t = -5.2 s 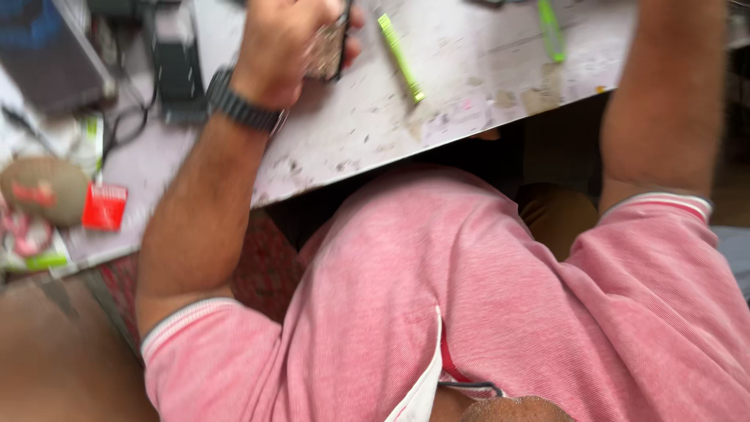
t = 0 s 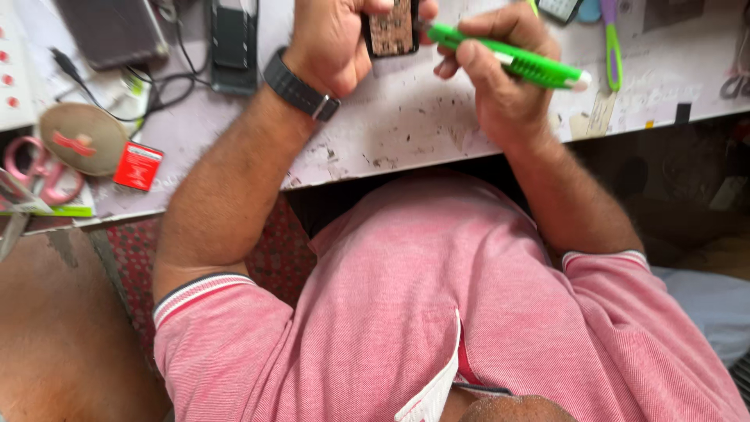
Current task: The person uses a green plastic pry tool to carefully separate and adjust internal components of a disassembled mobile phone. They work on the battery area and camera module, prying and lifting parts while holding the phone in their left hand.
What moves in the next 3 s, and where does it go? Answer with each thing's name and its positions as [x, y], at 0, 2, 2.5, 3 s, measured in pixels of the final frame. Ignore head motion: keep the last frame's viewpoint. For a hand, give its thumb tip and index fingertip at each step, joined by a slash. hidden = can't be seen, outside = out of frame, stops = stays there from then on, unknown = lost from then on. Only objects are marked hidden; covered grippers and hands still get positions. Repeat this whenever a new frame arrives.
small black disassembled phone: [393, 18] hidden hidden outside
green pry tool with white end: [506, 56] [452, 96] [446, 92] [410, 103]
right hand: [467, 45]/[470, 27] [415, 69]/[424, 58] [414, 63]/[422, 54] [392, 85]/[384, 62]

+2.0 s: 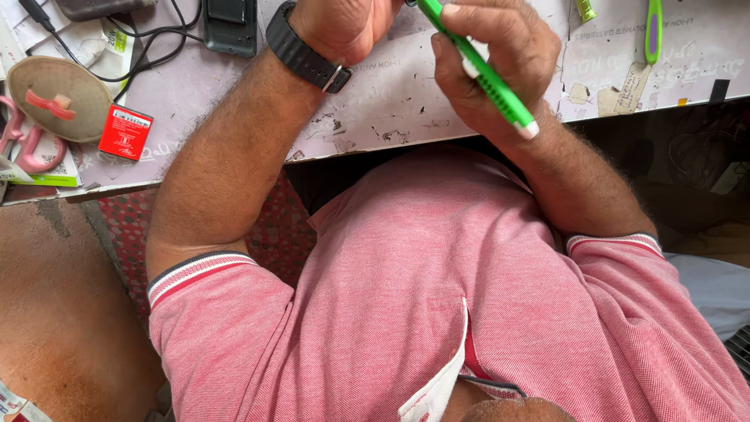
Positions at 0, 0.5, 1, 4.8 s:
green pry tool with white end: [475, 63] [468, 59] [426, 70] [555, 39]
right hand: [434, 30]/[449, 15] [433, 23]/[446, 11] [406, 49]/[401, 19] outside

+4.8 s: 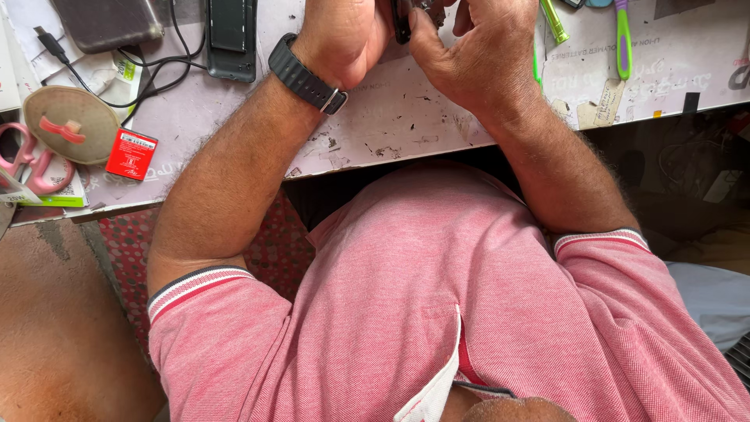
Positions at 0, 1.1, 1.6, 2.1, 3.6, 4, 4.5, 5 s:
green pry tool with white end: [537, 56] [537, 56] [537, 56] [537, 56] [512, 31] [531, 30] [511, 56] [531, 69]

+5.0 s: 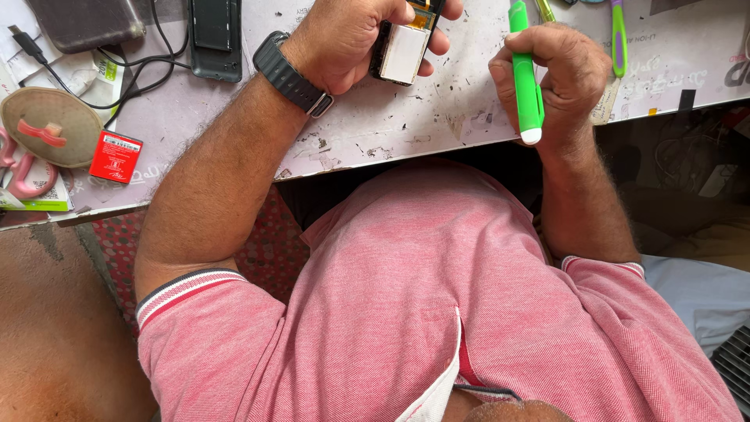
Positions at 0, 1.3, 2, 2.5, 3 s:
left hand: [404, 15]/outside [411, 17]/[445, 4] [417, 11]/[444, 5] [419, 22]/[444, 12] [417, 11]/[444, 2]

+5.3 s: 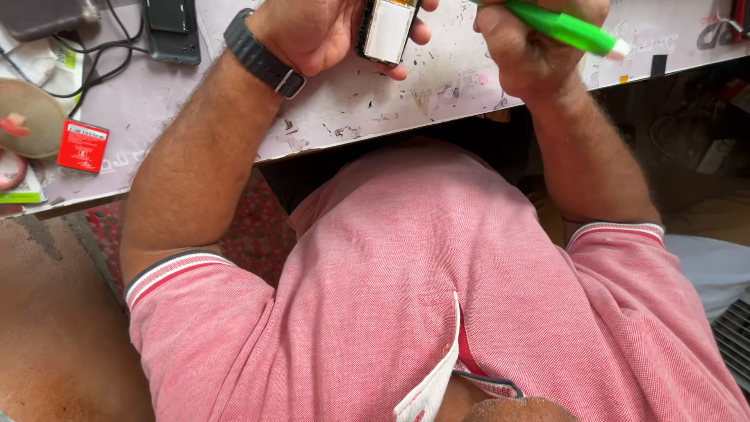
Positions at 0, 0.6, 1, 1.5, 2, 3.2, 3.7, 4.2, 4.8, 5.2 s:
small black disassembled phone: [390, 18] [395, 9] outside outside outside outside outside outside stops
green pry tool with white end: [551, 22] [498, 46] [496, 36] [502, 11] [494, 2] [513, 3] outside outside stops
left hand: outside [384, 16]/outside [383, 15]/outside [382, 16]/outside [381, 21]/outside outside outside outside stops
right hand: [494, 0]/[484, 3] [469, 35]/[475, 14] [468, 21]/[475, 2] outside outside outside outside outside outside outside

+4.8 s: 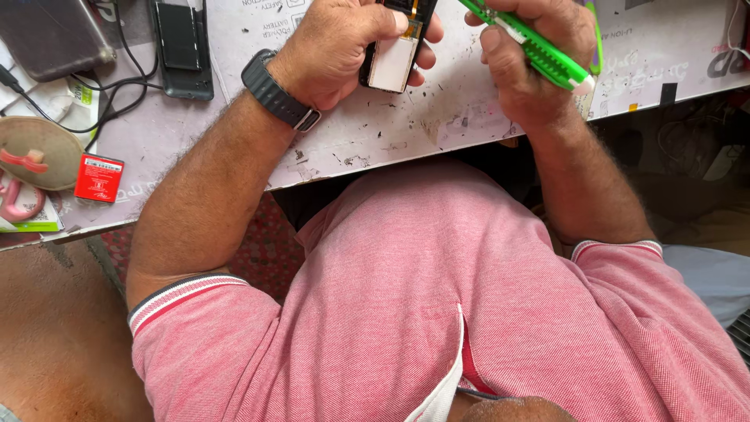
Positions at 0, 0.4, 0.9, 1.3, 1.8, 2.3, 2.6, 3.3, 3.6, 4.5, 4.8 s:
small black disassembled phone: [401, 30] [402, 28] [405, 28] [406, 29] [405, 35] [405, 36] [403, 38] [402, 34] [405, 28] [406, 15] [407, 16]
green pry tool with white end: [525, 39] [521, 42] [544, 29] [566, 13] [592, 13] [602, 13] [632, 12] [553, 33] [537, 46] [532, 14] [541, 11]
left hand: [398, 18]/[426, 11] [398, 21]/[426, 8] [403, 25]/[433, 16] [405, 29]/[430, 24] [406, 33]/[433, 27] [405, 34]/[433, 29] [404, 34]/[432, 30] [400, 25]/[427, 28] [401, 22]/[430, 17] [405, 16]/outside [406, 21]/outside
right hand: [487, 25]/[492, 1] [487, 28]/outside [506, 17]/outside [524, 13]/outside [529, 12]/[524, 9] [536, 11]/[526, 16] [558, 7]/[539, 5] [507, 15]/[505, 1] [499, 20]/[503, 7] [491, 16]/outside [499, 11]/outside

